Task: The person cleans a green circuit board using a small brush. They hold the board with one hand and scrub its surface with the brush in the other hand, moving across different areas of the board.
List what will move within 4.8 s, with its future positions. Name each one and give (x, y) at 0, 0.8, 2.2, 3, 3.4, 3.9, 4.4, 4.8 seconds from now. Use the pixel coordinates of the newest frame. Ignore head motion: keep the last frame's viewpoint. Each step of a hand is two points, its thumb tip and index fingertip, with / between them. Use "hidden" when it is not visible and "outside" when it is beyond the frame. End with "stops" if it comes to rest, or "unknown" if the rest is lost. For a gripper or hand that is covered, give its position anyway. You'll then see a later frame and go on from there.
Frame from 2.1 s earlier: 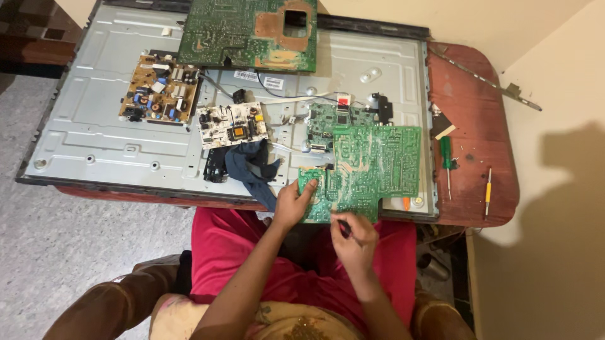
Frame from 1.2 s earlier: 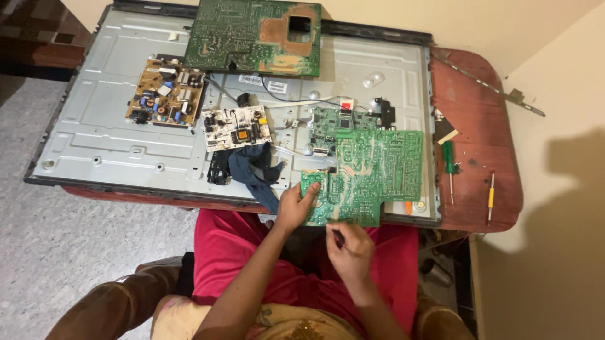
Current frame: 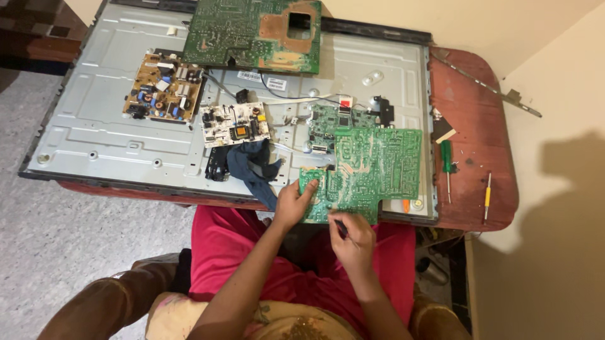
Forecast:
small dark scraping tool: (341, 227) (341, 225) (341, 226) (343, 228) (346, 230) (345, 229) (344, 240) (344, 236)

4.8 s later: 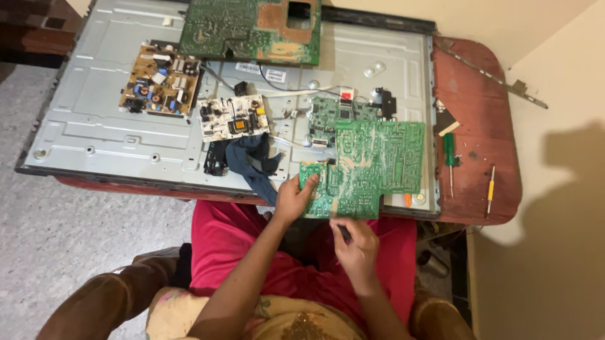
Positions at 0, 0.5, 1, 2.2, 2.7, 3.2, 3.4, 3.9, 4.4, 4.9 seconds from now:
small dark scraping tool: (344, 232) (344, 229) (349, 235) (345, 236) (333, 238) (346, 236) (336, 237) (332, 236) stops
right hand: (333, 224)/(336, 220) (335, 222)/(338, 218) (335, 226)/(336, 218) (332, 228)/(334, 222) (325, 230)/(327, 224) (332, 227)/(334, 222) (327, 229)/(327, 224) (319, 227)/(320, 222) stops

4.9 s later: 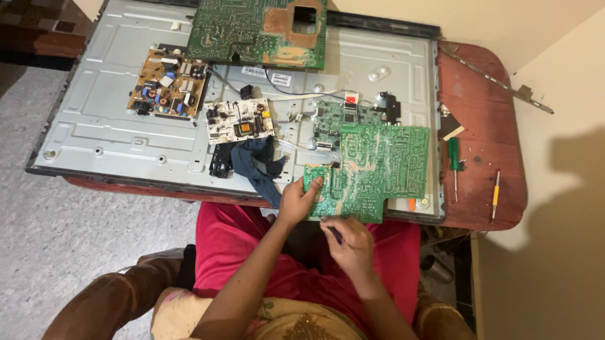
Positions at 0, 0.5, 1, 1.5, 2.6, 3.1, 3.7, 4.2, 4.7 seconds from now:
small dark scraping tool: (336, 234) (337, 235) (338, 231) (336, 229) (333, 233) (344, 225) (337, 230) (448, 233) (427, 204)
orange toothbrush: (411, 203) (411, 203) (411, 203) (411, 203) (411, 203) (411, 203) (411, 203) (411, 203) (434, 198)
right hand: (323, 229)/(325, 225) (323, 225)/(326, 221) (326, 223)/(327, 219) (325, 222)/(327, 218) (327, 222)/(329, 219) (333, 217)/(333, 214) (327, 221)/(329, 216) (441, 226)/(432, 213) (417, 201)/(426, 192)

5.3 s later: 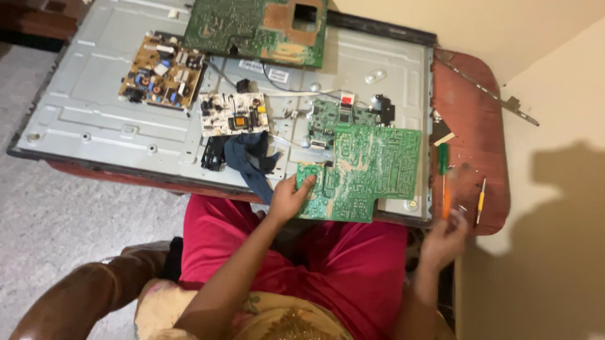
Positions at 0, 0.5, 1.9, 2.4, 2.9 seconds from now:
orange toothbrush: (447, 194) (330, 239) (323, 252) (447, 194) (383, 211)
right hand: (446, 218)/(453, 212) (354, 254)/(351, 250) (346, 262)/(342, 253) (441, 226)/(444, 216) (422, 209)/(423, 203)

